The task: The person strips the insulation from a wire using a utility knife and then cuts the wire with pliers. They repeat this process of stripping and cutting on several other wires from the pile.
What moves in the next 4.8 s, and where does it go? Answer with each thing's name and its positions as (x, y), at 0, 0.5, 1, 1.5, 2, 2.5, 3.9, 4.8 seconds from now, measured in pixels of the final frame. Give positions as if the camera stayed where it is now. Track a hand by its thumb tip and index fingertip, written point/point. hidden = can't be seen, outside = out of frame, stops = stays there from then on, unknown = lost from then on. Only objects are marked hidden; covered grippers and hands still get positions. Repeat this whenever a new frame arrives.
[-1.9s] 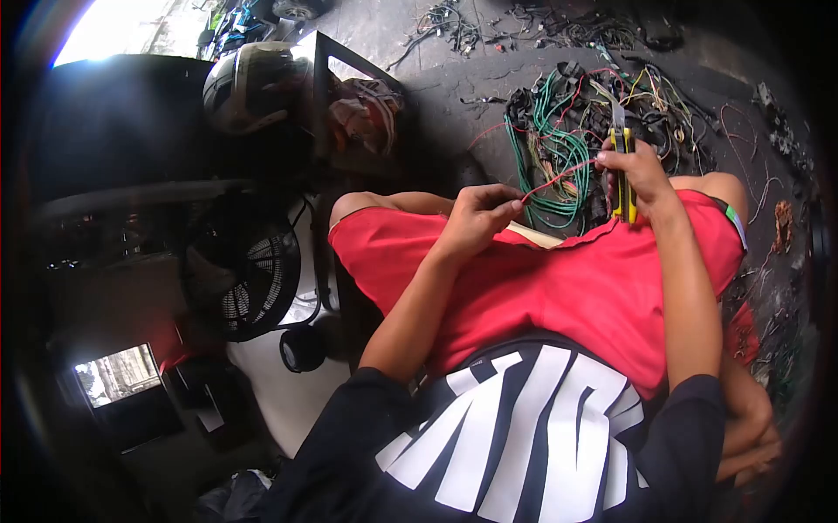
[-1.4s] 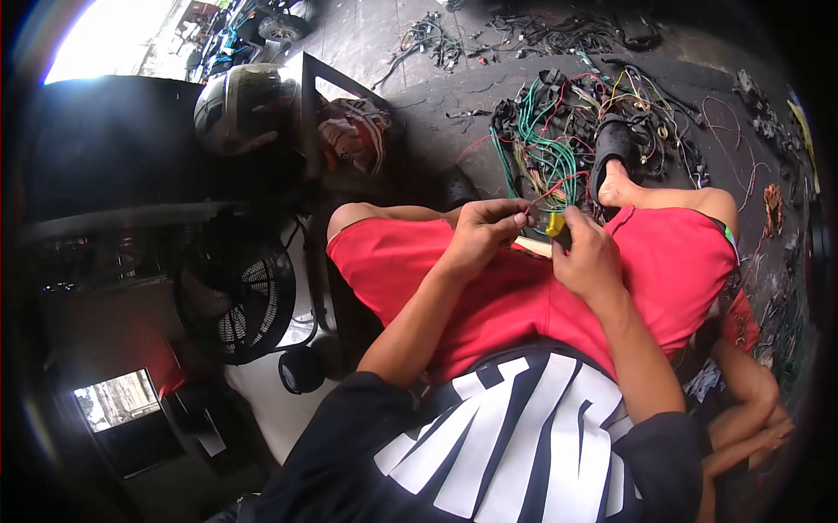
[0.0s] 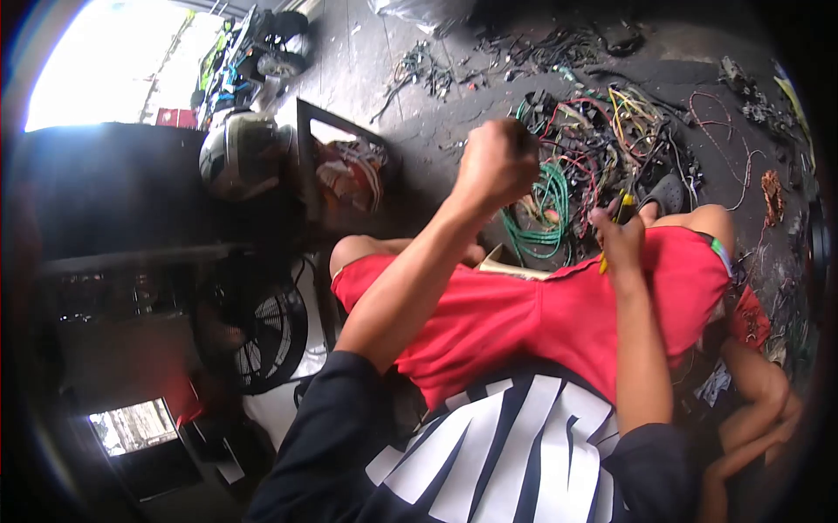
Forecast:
yellow and black utility knife: (619, 222) (617, 211) (616, 160) (579, 186) (547, 218) (541, 224) (544, 231) (553, 232)
red insulated wire: (570, 222) (552, 229) (544, 196) (539, 188) (533, 194) (526, 198) (536, 208) (526, 215)
left hand: (534, 139)/(522, 149) (517, 237)/(513, 246) (502, 210)/(514, 212) (518, 203)/(530, 197) (523, 217)/(526, 206) (517, 217)/(518, 207) (523, 230)/(528, 227) (510, 227)/(519, 217)
right hand: (598, 212)/(605, 215) (602, 192)/(609, 188) (591, 153)/(600, 144) (575, 196)/(581, 184) (568, 223)/(563, 212) (560, 230)/(554, 219) (563, 235)/(559, 230) (559, 242)/(559, 230)

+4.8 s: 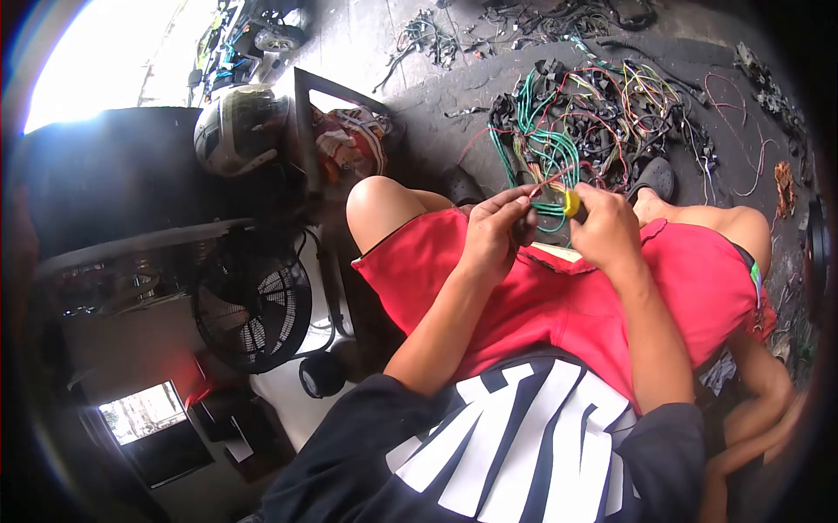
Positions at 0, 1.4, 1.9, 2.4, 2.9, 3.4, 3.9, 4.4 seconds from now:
yellow and black utility knife: (572, 204) (574, 213) (571, 215) (565, 206) (562, 205) (619, 183) (562, 212) (566, 207)
red insulated wire: (543, 184) (550, 185) (566, 195) (556, 184) (552, 185) (529, 190) (546, 189) (548, 189)
left hand: (526, 197)/(535, 186) (528, 194)/(542, 188) (544, 207)/(555, 205) (535, 200)/(541, 202) (538, 203)/(541, 211) (512, 199)/(530, 188) (527, 204)/(543, 194) (534, 203)/(546, 193)
right hand: (578, 215)/(578, 202) (581, 224)/(581, 213) (590, 224)/(585, 214) (581, 218)/(577, 205) (580, 216)/(574, 198) (617, 197)/(622, 172) (574, 222)/(570, 209) (575, 218)/(569, 202)

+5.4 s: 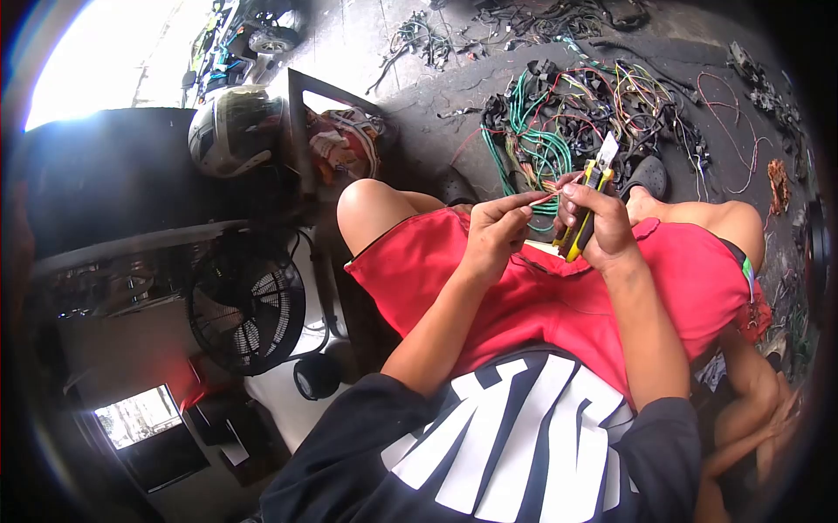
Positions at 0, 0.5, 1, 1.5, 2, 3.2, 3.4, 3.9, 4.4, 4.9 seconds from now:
yellow and black utility knife: (589, 196) (586, 207) (589, 200) (579, 207) (579, 216) (571, 223) stops
left hand: (527, 210)/(542, 197) (521, 210)/(534, 195) (542, 206)/(540, 193) (535, 208)/(546, 199) (527, 208)/(533, 194) (522, 210)/(526, 204) (524, 211)/(527, 207) (522, 211)/(528, 205) (528, 217)/(529, 212) (529, 220)/(529, 215)
right hand: (571, 186)/(561, 184) (567, 191)/(567, 194) (564, 189)/(565, 193) (558, 192)/(555, 196) (587, 221)/(594, 212) (590, 228)/(586, 221) (589, 232)/(589, 220) (589, 233)/(588, 223) (588, 235)/(587, 226) (592, 229)/(591, 222)

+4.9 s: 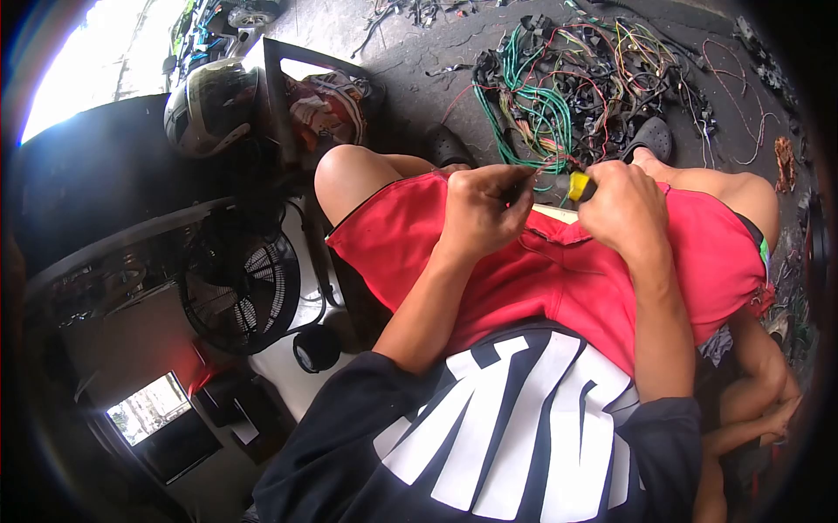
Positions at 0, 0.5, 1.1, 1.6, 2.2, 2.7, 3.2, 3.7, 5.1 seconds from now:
yellow and black utility knife: (580, 187) (571, 188) (573, 188) (581, 175) (617, 148) (544, 163) (544, 169) (632, 119) (551, 170)
red insulated wire: (550, 167) (545, 159) (549, 163) (537, 155) (559, 149) (527, 142) (532, 144) (509, 153) (526, 151)
left hand: (528, 182)/(528, 176) (516, 165)/(524, 168) (522, 175)/(526, 170) (514, 171)/(523, 163) (532, 171)/(537, 169) (517, 158)/(524, 152) (519, 165)/(531, 153) (494, 168)/(505, 156) (511, 165)/(518, 155)
right hand: (600, 194)/(598, 185) (595, 197)/(590, 191) (593, 199)/(592, 188) (580, 187)/(586, 178) (597, 119)/(592, 126) (561, 185)/(555, 152) (561, 181)/(558, 167) (633, 131)/(632, 111) (569, 174)/(562, 162)

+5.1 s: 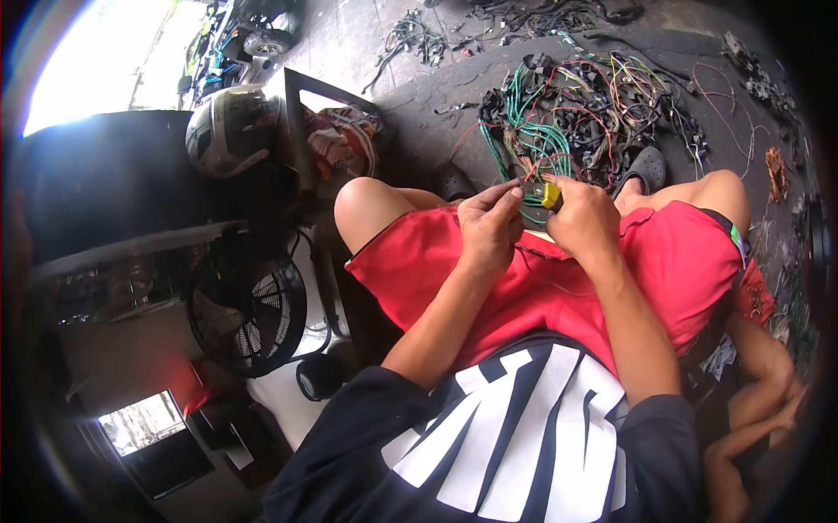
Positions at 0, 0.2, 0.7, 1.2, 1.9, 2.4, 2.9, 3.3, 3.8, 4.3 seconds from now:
yellow and black utility knife: (551, 196) (618, 156) (551, 202) (554, 200) (558, 204) (554, 206) (609, 184) (582, 206) (621, 184) (603, 187)
red insulated wire: (529, 179) (511, 186) (532, 183) (538, 182) (526, 188) (538, 188) (541, 192) (539, 196) (562, 184) (551, 179)
left hand: (517, 192)/(523, 183) (495, 200)/(504, 190) (511, 194)/(520, 196) (524, 202)/(540, 185) (502, 201)/(530, 182) (518, 207)/(534, 192) (510, 210)/(520, 201) (512, 212)/(532, 195) (522, 201)/(538, 208) (523, 196)/(533, 195)
right hand: (567, 199)/(561, 189) (610, 167)/(610, 147) (558, 210)/(558, 202) (566, 205)/(563, 201) (562, 208)/(564, 197) (567, 212)/(566, 205) (607, 195)/(606, 188) (566, 181)/(563, 188) (610, 155)/(609, 162) (579, 167)/(583, 174)

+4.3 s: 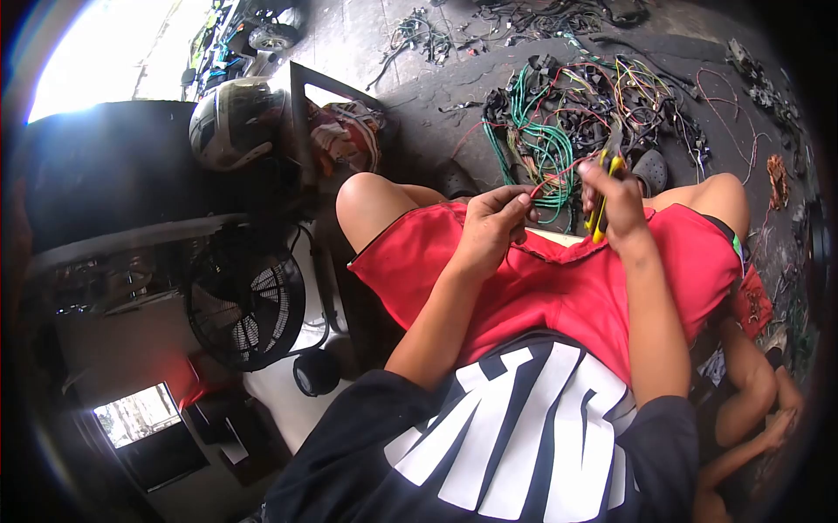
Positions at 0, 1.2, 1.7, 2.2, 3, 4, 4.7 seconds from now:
yellow and black utility knife: (606, 186) (572, 206) (557, 211) (563, 210) (560, 208) (560, 217) (554, 214)
red insulated wire: (555, 177) (534, 195) (537, 193) stops
left hand: (528, 192)/(537, 192) (523, 206)/(532, 194) (529, 209)/(537, 198) (524, 211)/(533, 197) (530, 208)/(540, 203) stops
right hand: (583, 165)/(587, 172) (571, 210)/(575, 206) (572, 214)/(570, 211) (566, 218)/(570, 209) (571, 211)/(571, 208) (571, 224)/(572, 219) (565, 216)/(564, 215)

